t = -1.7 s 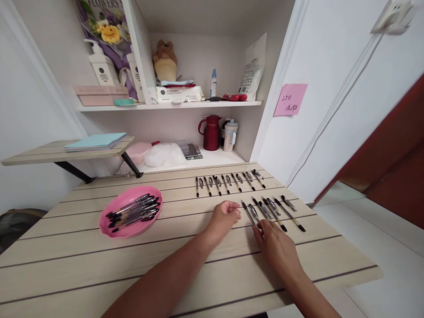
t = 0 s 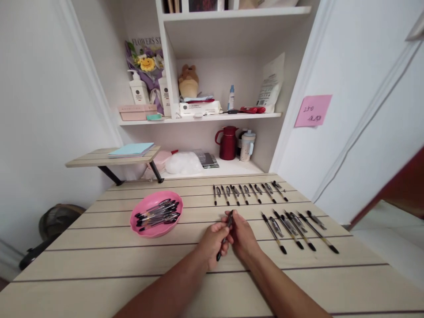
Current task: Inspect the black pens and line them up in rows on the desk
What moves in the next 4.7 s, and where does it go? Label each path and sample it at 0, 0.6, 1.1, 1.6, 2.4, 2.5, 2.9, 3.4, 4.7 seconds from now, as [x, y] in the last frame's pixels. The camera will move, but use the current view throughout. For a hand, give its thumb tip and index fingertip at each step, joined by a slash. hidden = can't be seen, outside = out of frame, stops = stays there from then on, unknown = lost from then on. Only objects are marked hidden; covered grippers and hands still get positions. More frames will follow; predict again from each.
black gel pen: [224, 239] [229, 245] [225, 243] [225, 244] [225, 244] [225, 244] [224, 244] [225, 243] [224, 216]
clear and black pen cap: [230, 218] [242, 217] [241, 216] [242, 216] [240, 217] [240, 217] [251, 213] [256, 224] [240, 220]
left hand: [233, 227]/[231, 232] [236, 237]/[238, 237] [234, 233]/[230, 230] [233, 228]/[232, 233] [231, 228]/[232, 233] [231, 228]/[232, 233] [230, 229]/[232, 232] [232, 230]/[235, 232] [237, 219]/[235, 218]
right hand: [233, 212]/[226, 216] [246, 207]/[243, 208] [231, 214]/[235, 222] [233, 213]/[235, 221] [233, 214]/[234, 221] [233, 215]/[234, 221] [241, 211]/[241, 212] [256, 225]/[254, 229] [258, 235]/[255, 232]

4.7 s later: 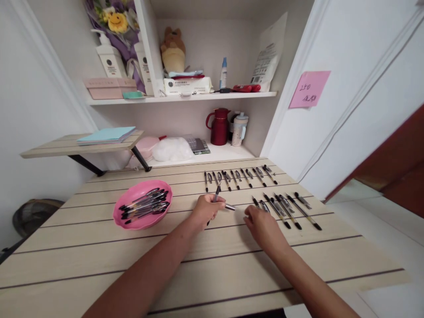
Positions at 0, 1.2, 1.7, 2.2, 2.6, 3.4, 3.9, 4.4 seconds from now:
black gel pen: [258, 205] [258, 205] [258, 205] [258, 205] [264, 206] [264, 213] stops
black gel pen: [214, 203] [243, 202] [243, 200] [250, 202] [240, 193] [247, 215] stops
clear and black pen cap: [231, 208] [252, 208] [248, 209] [252, 208] stops
left hand: [228, 206]/[225, 205] [247, 206]/[255, 208] [241, 204]/[249, 204] [248, 205]/[254, 209] [245, 198]/[248, 197] [244, 209]/[242, 204] [249, 211]/[245, 203] [248, 213]/[243, 203]
right hand: [248, 220]/[245, 216] [262, 217]/[262, 216] [258, 219]/[258, 217] [257, 217]/[259, 215] [270, 221]/[272, 221] [259, 230]/[258, 232] [277, 223]/[277, 228] [274, 217]/[275, 221]

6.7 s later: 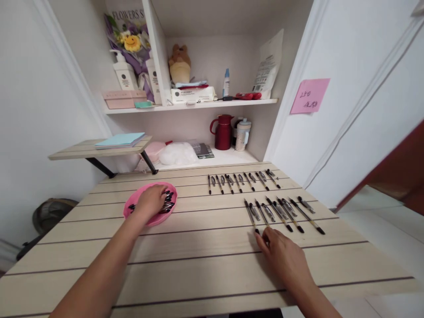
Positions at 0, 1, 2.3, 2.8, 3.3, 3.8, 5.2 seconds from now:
clear and black pen cap: hidden hidden [232, 194] [235, 203] [236, 207] stops
right hand: [258, 236]/[266, 245] [231, 230]/[235, 239] [234, 192]/[230, 192] [234, 205]/[240, 206] [254, 211]/[260, 218] [256, 226]/[262, 230] [225, 207]/[225, 215]

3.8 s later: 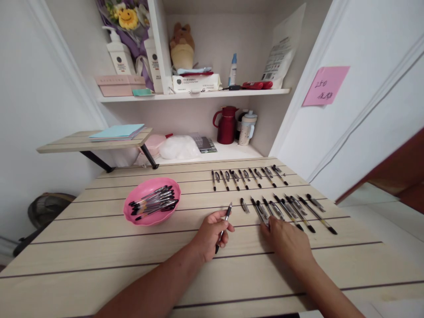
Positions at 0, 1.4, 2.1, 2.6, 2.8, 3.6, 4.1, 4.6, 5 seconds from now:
black gel pen: [223, 229] [225, 237] [224, 235] [224, 234] [226, 233] [222, 229] [223, 229] [237, 228] [250, 219]
left hand: [231, 222]/[231, 214] [234, 222]/[235, 222] [233, 220]/[235, 221] [234, 221]/[235, 223] [235, 223]/[237, 224] [230, 220]/[232, 217] [230, 221]/[231, 217] [236, 216]/[235, 214] [240, 210]/[240, 204]
right hand: [266, 225]/[271, 229] [235, 206]/[234, 214] [235, 207]/[233, 209] [237, 205]/[236, 210] [248, 198]/[247, 199] [252, 217]/[253, 220] [252, 216]/[254, 219] [262, 233]/[262, 237] [260, 239]/[260, 245]

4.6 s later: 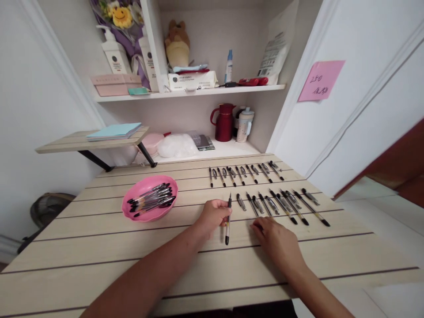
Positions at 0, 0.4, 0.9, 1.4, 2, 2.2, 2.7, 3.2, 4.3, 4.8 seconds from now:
black gel pen: [228, 220] [241, 212] [248, 214] [243, 217] stops
clear and black pen cap: hidden hidden hidden hidden hidden hidden [226, 211] [219, 203] [214, 200] [218, 201]
left hand: [231, 211]/[231, 209] [236, 206]/[236, 200] [240, 207]/[238, 199] [212, 195]/[213, 191] [155, 197]/[154, 194] [155, 194]/[153, 193] [224, 222]/[220, 217] [219, 217]/[217, 219] [217, 215]/[220, 216] [221, 218]/[221, 221]
right hand: [256, 226]/[257, 230] [254, 232]/[255, 238] [255, 232]/[253, 237] [257, 233]/[254, 237] [254, 235]/[253, 237] [254, 234]/[254, 237] [239, 205]/[229, 209] [221, 198]/[216, 200] stops

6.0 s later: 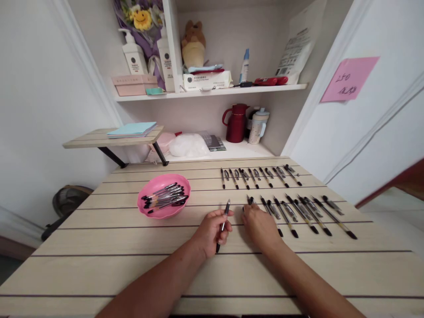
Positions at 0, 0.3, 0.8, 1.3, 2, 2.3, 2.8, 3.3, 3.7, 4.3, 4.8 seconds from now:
black gel pen: [249, 201] [253, 211] [255, 213] [257, 212] [258, 214] [257, 212] [251, 201] [251, 201] [251, 201] hidden hidden
clear and black pen cap: [244, 210] [242, 214] [242, 214] [242, 214] [242, 214] [242, 214] [244, 211] [238, 210] [237, 207] stops
left hand: [229, 218]/[233, 214] [229, 217]/[232, 214] [230, 217]/[233, 214] [231, 217]/[233, 214] [231, 218]/[234, 215] [231, 218]/[234, 215] [231, 219]/[234, 216] [237, 220]/[237, 220] [236, 220]/[233, 222] [235, 218]/[238, 222] [234, 216]/[237, 221]
right hand: [246, 217]/[246, 216] [257, 220]/[259, 220] [262, 228]/[264, 231] [264, 229]/[265, 231] [264, 229]/[267, 233] [259, 225]/[263, 229] [247, 217]/[251, 222] [238, 206]/[239, 215] [236, 202]/[237, 212] [236, 203]/[236, 210] [236, 201]/[233, 210]

